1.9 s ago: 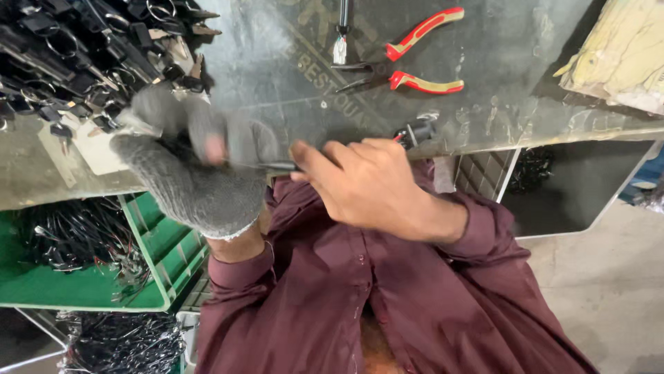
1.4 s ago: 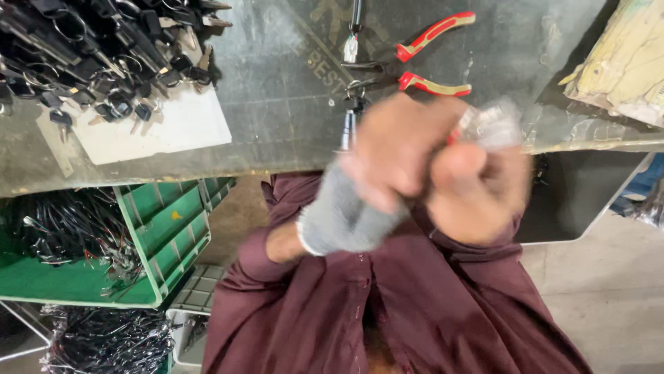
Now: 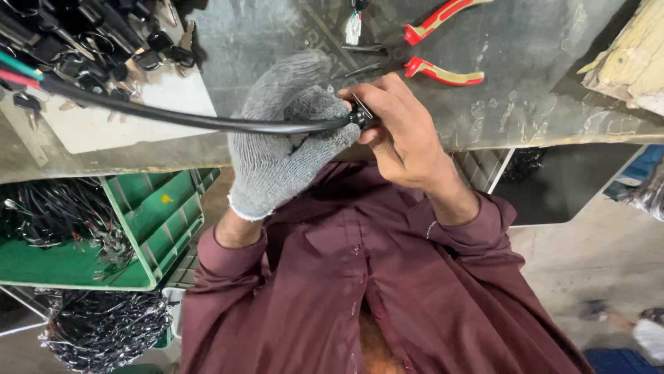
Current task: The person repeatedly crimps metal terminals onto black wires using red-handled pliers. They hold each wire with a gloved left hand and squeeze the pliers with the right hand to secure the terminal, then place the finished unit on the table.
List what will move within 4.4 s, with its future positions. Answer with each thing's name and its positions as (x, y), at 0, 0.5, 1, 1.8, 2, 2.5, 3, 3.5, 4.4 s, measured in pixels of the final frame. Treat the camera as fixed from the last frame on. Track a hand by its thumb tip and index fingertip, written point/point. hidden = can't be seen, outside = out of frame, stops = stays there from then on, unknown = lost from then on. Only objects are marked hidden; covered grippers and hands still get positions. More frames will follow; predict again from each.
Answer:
red-handled pliers: (415, 52) (415, 52) (415, 52) (415, 52) (415, 52) (419, 57) (382, 117) (367, 114) (362, 114)
ignition switch with black cable: (265, 127) (255, 119) (316, 68) (300, 93) (330, 63) (341, 69) (376, 94) (338, 90) (351, 80)
left hand: (353, 126)/(331, 88) (347, 127)/(337, 106) (349, 124)/(328, 79) (339, 138)/(345, 130) (334, 119)/(343, 74) (330, 124)/(337, 111) (330, 138)/(315, 82) (350, 146)/(303, 75) (338, 140)/(307, 76)
right hand: (369, 128)/(355, 93) (350, 125)/(349, 89) (357, 119)/(346, 120) (344, 144)/(334, 128) (354, 115)/(365, 74) (386, 90)/(432, 42) (345, 107)/(385, 95) (355, 124)/(372, 105) (341, 121)/(362, 88)

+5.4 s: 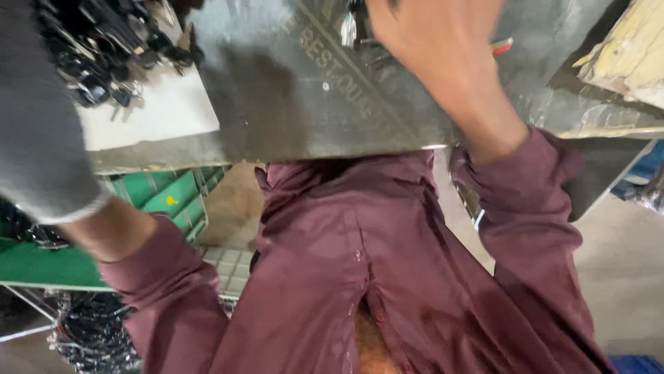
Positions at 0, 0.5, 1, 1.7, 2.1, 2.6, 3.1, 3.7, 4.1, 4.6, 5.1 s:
red-handled pliers: (403, 63) (432, 32) stops
ignition switch with black cable: (350, 19) (361, 40) (388, 89) (263, 142) (372, 137) (457, 147) (263, 112) (267, 82) (323, 39) (278, 136) (295, 32)

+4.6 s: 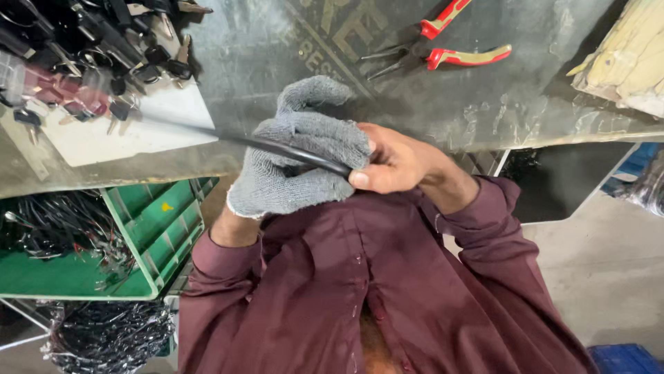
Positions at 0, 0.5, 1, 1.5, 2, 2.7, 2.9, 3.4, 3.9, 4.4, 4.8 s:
red-handled pliers: (432, 46) (432, 46) (488, 46) (375, 114) (360, 119) (356, 129) (365, 127) (353, 120) (396, 47) stops
ignition switch with black cable: (280, 150) (300, 50) (365, 85) (379, 88) (338, 94) (354, 84) (365, 104) (349, 84) hidden hidden hidden
ignition switch with black cable: hidden hidden hidden hidden hidden hidden hidden hidden hidden outside (301, 106)
left hand: (344, 188)/(348, 157) (309, 99)/(304, 52) (335, 143)/(352, 104) (340, 160)/(337, 102) (345, 144)/(301, 89) (318, 151)/(307, 104) (347, 176)/(327, 105) (340, 143)/(310, 78) unknown
right hand: (359, 177)/(345, 169) (332, 144)/(359, 62) (459, 51)/(448, 33) (338, 103)/(384, 94) (357, 120)/(364, 103) (345, 145)/(361, 116) (334, 122)/(355, 104) (350, 133)/(368, 110) unknown

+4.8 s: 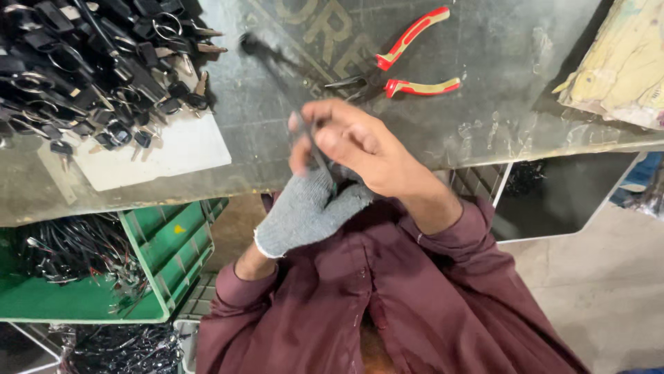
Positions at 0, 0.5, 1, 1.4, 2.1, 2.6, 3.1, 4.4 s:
ignition switch with black cable: (306, 130) (308, 127) (281, 169) (260, 155) (334, 153) (284, 143) (268, 132) (316, 95)
left hand: (356, 191)/(359, 174) (358, 171)/(347, 139) (284, 158)/(277, 141) (303, 162)/(305, 145) (327, 149)/(340, 130) (321, 146)/(303, 125) (338, 152)/(324, 129) (324, 146)/(323, 107)
right hand: (336, 131)/(310, 117) (364, 171)/(345, 187) (314, 187)/(325, 178) (319, 183)/(336, 146) (564, 82)/(494, 68) (359, 148)/(351, 106) (359, 152)/(343, 121) (343, 147)/(352, 108)

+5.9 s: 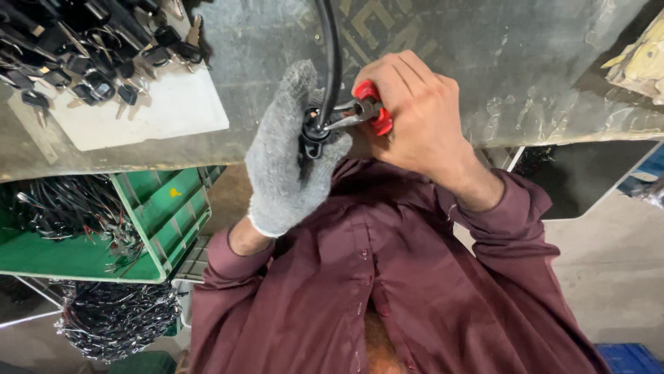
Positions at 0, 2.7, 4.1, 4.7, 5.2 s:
red-handled pliers: (368, 109) (405, 23) stops
ignition switch with black cable: hidden hidden (319, 90) (438, 120) (298, 111)
left hand: (343, 138)/(297, 83) (353, 122)/(344, 60) (322, 116)/(350, 95) (376, 169)/(382, 163) (359, 113)/(346, 86)

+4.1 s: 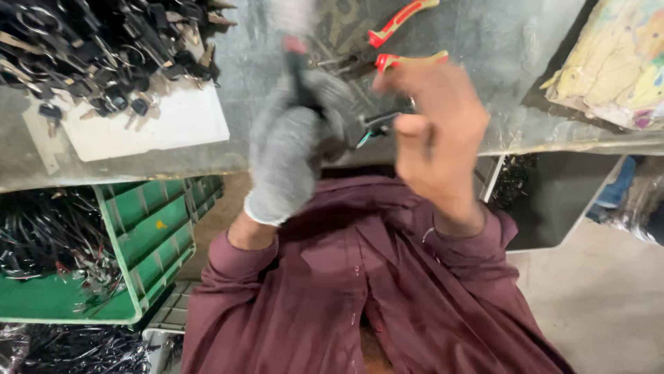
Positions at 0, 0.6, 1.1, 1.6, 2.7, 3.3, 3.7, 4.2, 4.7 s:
red-handled pliers: (382, 51) (382, 51) (382, 51) (382, 51) (382, 51) (382, 58) (419, 112) (372, 123) (362, 128)
ignition switch with black cable: (311, 104) (412, 123) (291, 128) (274, 136) (292, 131) (288, 55) (397, 104) (386, 116) (349, 107)
left hand: (314, 126)/(338, 109) (362, 173)/(368, 170) (345, 129)/(334, 105) (357, 136)/(341, 114) (347, 191)/(355, 165) (293, 80)/(305, 62) (321, 144)/(335, 113) (323, 177)/(324, 115) (336, 152)/(303, 98)
right hand: (378, 132)/(378, 111) (567, 68)/(521, 85) (353, 123)/(365, 89) (364, 132)/(360, 103) (358, 187)/(328, 158) (365, 92)/(393, 23) (378, 117)/(384, 96) (329, 115)/(374, 106) (343, 132)/(361, 110)

